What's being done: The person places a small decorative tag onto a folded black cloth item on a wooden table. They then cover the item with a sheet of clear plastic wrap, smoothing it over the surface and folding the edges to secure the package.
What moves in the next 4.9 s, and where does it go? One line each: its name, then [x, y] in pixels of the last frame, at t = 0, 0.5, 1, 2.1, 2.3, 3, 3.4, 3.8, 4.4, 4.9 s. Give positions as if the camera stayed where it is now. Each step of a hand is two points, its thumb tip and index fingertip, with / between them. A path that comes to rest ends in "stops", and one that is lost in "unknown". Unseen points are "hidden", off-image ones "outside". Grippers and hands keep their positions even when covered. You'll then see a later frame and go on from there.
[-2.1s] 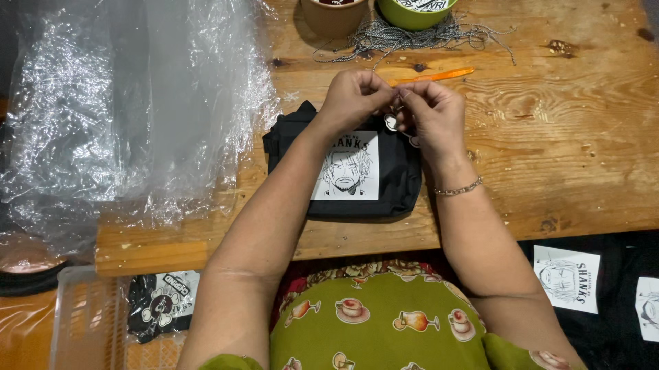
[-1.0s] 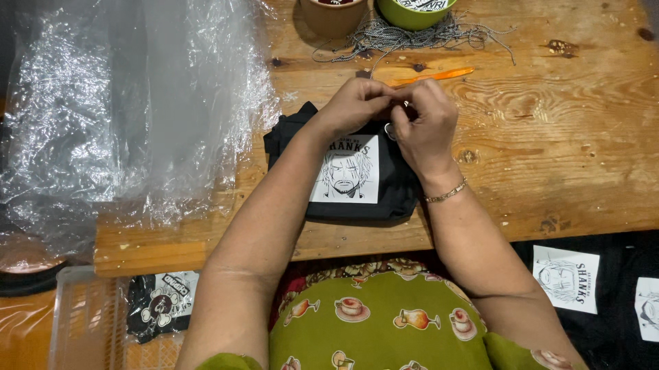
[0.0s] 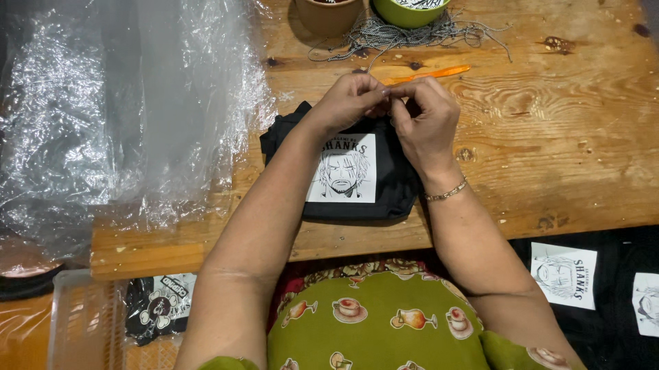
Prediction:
folded black cloth item with white Shanks print: [344, 165] [344, 165] [344, 165] [349, 152] [352, 149] [351, 142] [353, 142] [354, 139] [350, 141] [353, 136]
skull and crossbones tag: [395, 114] [397, 109] [399, 109] [408, 106] [405, 103] [401, 109] [400, 111] [401, 121] [396, 119] [396, 113]
left hand: [389, 93]/[390, 97] [387, 101]/[382, 106] [384, 112]/[381, 105] [399, 188]/[373, 132] [400, 182]/[373, 127] [402, 177]/[373, 106] [406, 169]/[369, 107] [403, 170]/[384, 101] [396, 181]/[354, 107] [383, 159]/[358, 108]
right hand: [397, 95]/[391, 94] [388, 110]/[393, 109] [395, 121]/[404, 106] [407, 125]/[412, 105] [407, 127]/[412, 107] [410, 108]/[414, 102] [409, 104]/[414, 87] [407, 114]/[413, 94] [402, 124]/[411, 106] [402, 126]/[410, 115]

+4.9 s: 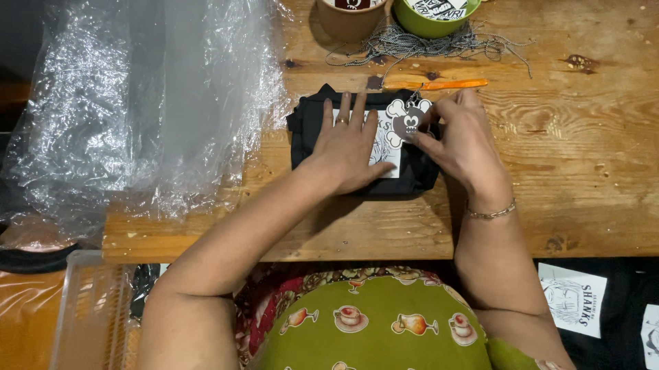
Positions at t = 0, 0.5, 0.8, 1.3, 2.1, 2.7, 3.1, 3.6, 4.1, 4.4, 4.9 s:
small black sticker with red rose: hidden hidden hidden hidden hidden [423, 33] [391, 111] [371, 157] [351, 172] stops
left hand: [393, 168]/[373, 116] [380, 111]/[372, 89] [378, 107]/[369, 98] [421, 147]/[398, 91] [420, 168]/[413, 114] [401, 119]/[401, 95] [374, 94]/[367, 107] [360, 150]/[357, 139] [339, 166]/[325, 150] [334, 162]/[328, 149] [326, 155]/[326, 148]
right hand: [415, 136]/[425, 126] [393, 108]/[389, 92] [386, 111]/[382, 101] [440, 35]/[438, 33] [451, 3]/[461, 7] [432, 37]/[432, 31] [397, 111]/[393, 110] [392, 154]/[383, 148] [374, 172]/[360, 164] [368, 173]/[362, 164] [360, 170]/[365, 162]

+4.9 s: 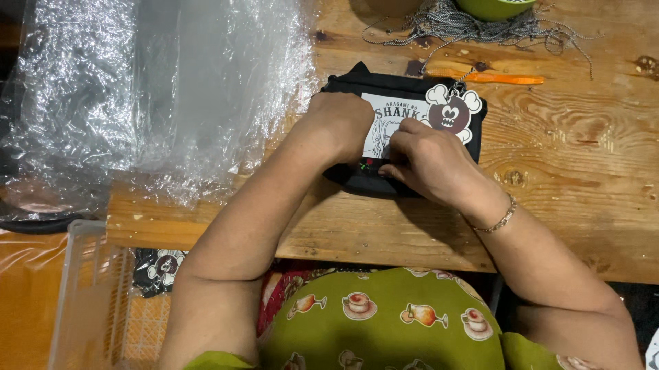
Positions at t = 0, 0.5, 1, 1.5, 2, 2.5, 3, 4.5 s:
folded black cloth item with white Shanks print: [399, 135] [398, 135] [397, 140] [399, 140] [402, 149] [402, 143] [410, 138] [410, 138]
skull and crossbones tag: [450, 114] [448, 116] [454, 118] [471, 121] stops
small black sticker with red rose: [376, 169] [392, 167] stops
clear plastic wrap sheet: hidden hidden hidden hidden hidden hidden [214, 70] [309, 6]
orange hook tool: [486, 78] [486, 78] [486, 78] [486, 78] [514, 59] [529, 46] [548, 61] [548, 61]
left hand: [351, 147]/[352, 138] [399, 133]/[369, 114] [438, 132]/[403, 66] [449, 162]/[414, 74] [443, 188]/[420, 98] [440, 180]/[419, 94] [354, 28]/[341, 23] [393, 90]/[405, 79]
right hand: [389, 169]/[395, 160] [437, 108]/[445, 110] [453, 86]/[457, 90] [456, 80]/[457, 76] [452, 74]/[444, 81] [435, 66]/[419, 70] [470, 80]/[472, 69] [510, 62]/[492, 37]

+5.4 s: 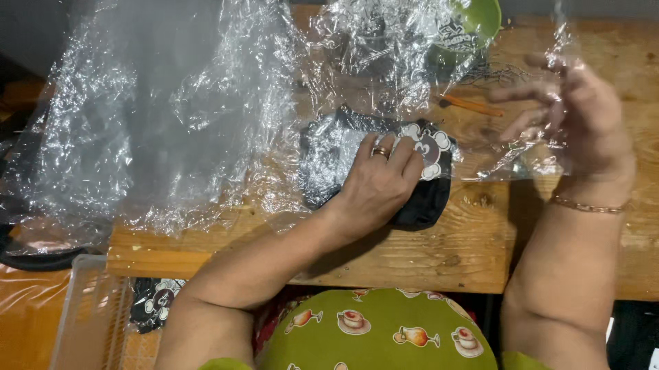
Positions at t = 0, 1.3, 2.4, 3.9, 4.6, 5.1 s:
folded black cloth item with white Shanks print: [376, 170] [376, 170] [376, 170] [416, 174] [419, 177] [422, 174]
clear plastic wrap sheet: [422, 92] [416, 91] [441, 107] [315, 77] [306, 88] [313, 86]
left hand: [396, 167]/[411, 161] [278, 86]/[290, 82] [357, 80]/[347, 65] [368, 119]/[357, 98] [381, 133]/[375, 135] [377, 127]/[384, 120]
right hand: [567, 83]/[519, 64] [544, 80]/[542, 66] [577, 86]/[569, 76] [458, 176]/[483, 175] [423, 149]/[431, 132] [417, 157]/[438, 138]

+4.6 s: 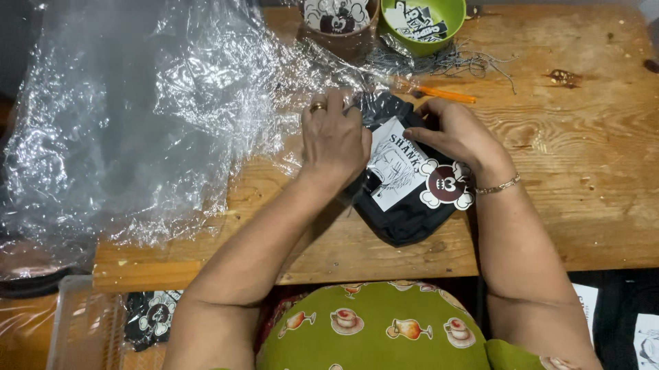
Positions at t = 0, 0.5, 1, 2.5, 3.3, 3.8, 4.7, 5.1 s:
folded black cloth item with white Shanks print: [399, 168] [403, 165] [428, 145] [439, 157] [415, 130] [411, 130] [403, 128] [403, 128]
skull and crossbones tag: [447, 184] [447, 184] [447, 184] [447, 184] [447, 184] [432, 171] [423, 157] [420, 159]
clear plastic wrap sheet: [278, 87] [283, 86] [275, 73] [290, 118] [305, 119] [310, 123] stops
left hand: [358, 127]/[352, 130] [354, 122]/[359, 114] [370, 130]/[366, 127] [388, 178]/[391, 127] [401, 164]/[393, 113] [399, 137]/[376, 98] [403, 170]/[376, 146] [377, 175]/[365, 178]
right hand: [400, 140]/[408, 123] [395, 148]/[415, 128] [426, 121]/[436, 112] [449, 133]/[457, 129] [433, 99]/[446, 109] [464, 181]/[467, 151] [451, 139]/[458, 134] [430, 162]/[439, 148]

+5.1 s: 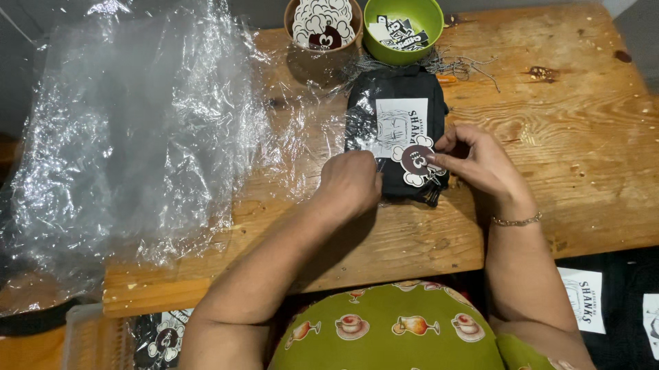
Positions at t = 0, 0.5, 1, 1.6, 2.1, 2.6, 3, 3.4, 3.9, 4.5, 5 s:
folded black cloth item with white Shanks print: [397, 134] [397, 134] [397, 133] [387, 138] [386, 143] [385, 145] [378, 151] [382, 138] [389, 132] stops
skull and crossbones tag: [417, 160] [412, 166] [407, 188] [407, 188] [407, 188] [407, 188] [407, 188] [407, 188] [407, 188] [407, 188] [393, 175]
clear plastic wrap sheet: [307, 137] [305, 136] [305, 136] [301, 136] [301, 140] [305, 131] [314, 134] [315, 130] [312, 118] [307, 121] [307, 123]
left hand: [377, 180]/[365, 184] [383, 182]/[370, 181] [397, 158]/[364, 126] [389, 140]/[361, 105] [369, 115]/[364, 76] [370, 79]/[369, 71] [397, 78]/[392, 76] [384, 146]/[370, 130] [366, 181]/[350, 175] [364, 196]/[346, 182] [373, 202]/[355, 179]
right hand: [426, 163]/[433, 149] [421, 166]/[423, 145] [422, 130]/[426, 127] [411, 140]/[421, 119] [411, 146]/[419, 127] [408, 146]/[423, 134] [403, 147]/[411, 129] [408, 139]/[420, 124] [413, 134]/[427, 122] [409, 143]/[421, 119] [397, 155]/[421, 107]

